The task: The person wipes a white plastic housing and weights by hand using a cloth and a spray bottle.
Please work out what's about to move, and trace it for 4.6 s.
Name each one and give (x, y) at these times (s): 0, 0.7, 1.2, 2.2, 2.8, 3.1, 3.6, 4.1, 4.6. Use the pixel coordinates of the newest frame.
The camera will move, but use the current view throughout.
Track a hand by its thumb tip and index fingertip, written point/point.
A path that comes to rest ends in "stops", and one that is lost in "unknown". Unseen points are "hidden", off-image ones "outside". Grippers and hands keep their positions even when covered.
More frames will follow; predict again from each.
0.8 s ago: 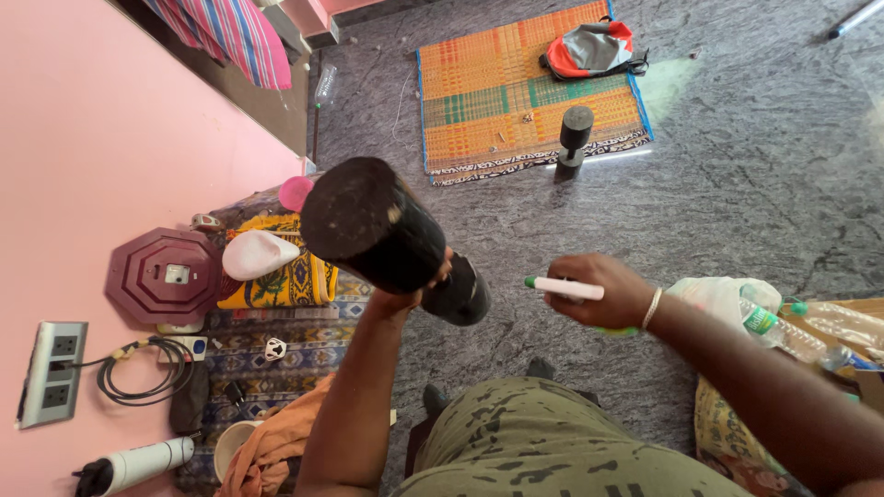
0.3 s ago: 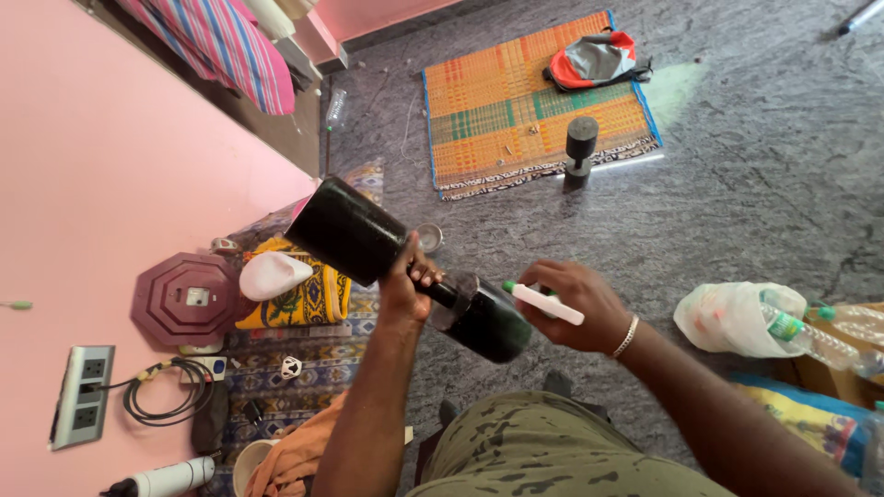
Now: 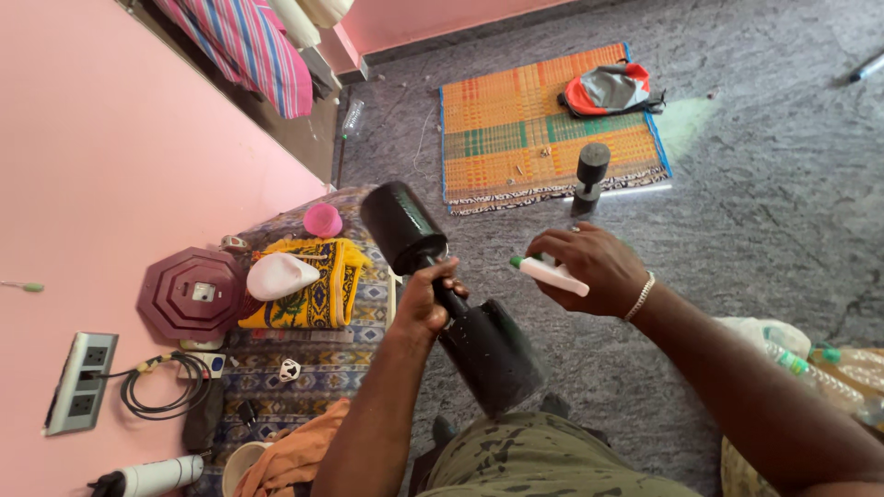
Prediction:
large black dumbbell: (445, 293) (421, 276) (369, 250) (359, 253) (378, 283) (357, 337) (276, 441) (270, 470) outside
green spray bottle with white nozzle: (558, 279) (603, 325) (594, 349) (588, 350) (592, 340) (577, 362) (420, 313) (301, 335) (310, 343)
left hand: (454, 261)/(440, 262) (419, 233)/(410, 257) (361, 217)/(348, 235) (336, 232)/(331, 259) (363, 263)/(357, 281) (347, 314)/(339, 332) (286, 416)/(285, 438) (275, 447)/(277, 453) (256, 496)/outside
right hand: (543, 288)/(539, 267) (568, 307)/(560, 293) (556, 338)/(566, 330) (562, 333)/(569, 327) (563, 321)/(569, 315) (531, 339)/(544, 320) (381, 321)/(397, 300) (269, 345)/(269, 328) (301, 363)/(303, 345)

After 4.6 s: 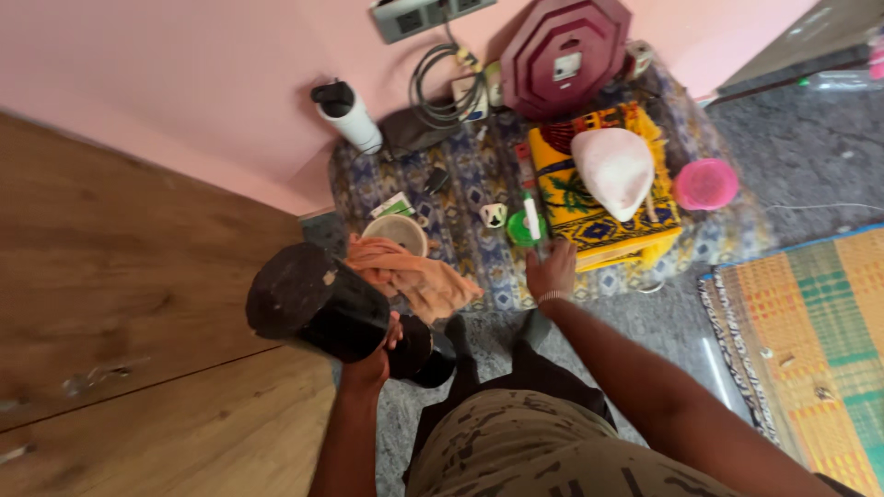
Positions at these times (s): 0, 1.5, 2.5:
large black dumbbell: (362, 324) (374, 395) (630, 399)
orange cloth: (414, 276) outside (722, 479)
left hand: (393, 314)/(388, 321) (399, 374)/(376, 390) (685, 387)/(635, 389)
right hand: (518, 256)/(538, 248) outside/(473, 485) outside

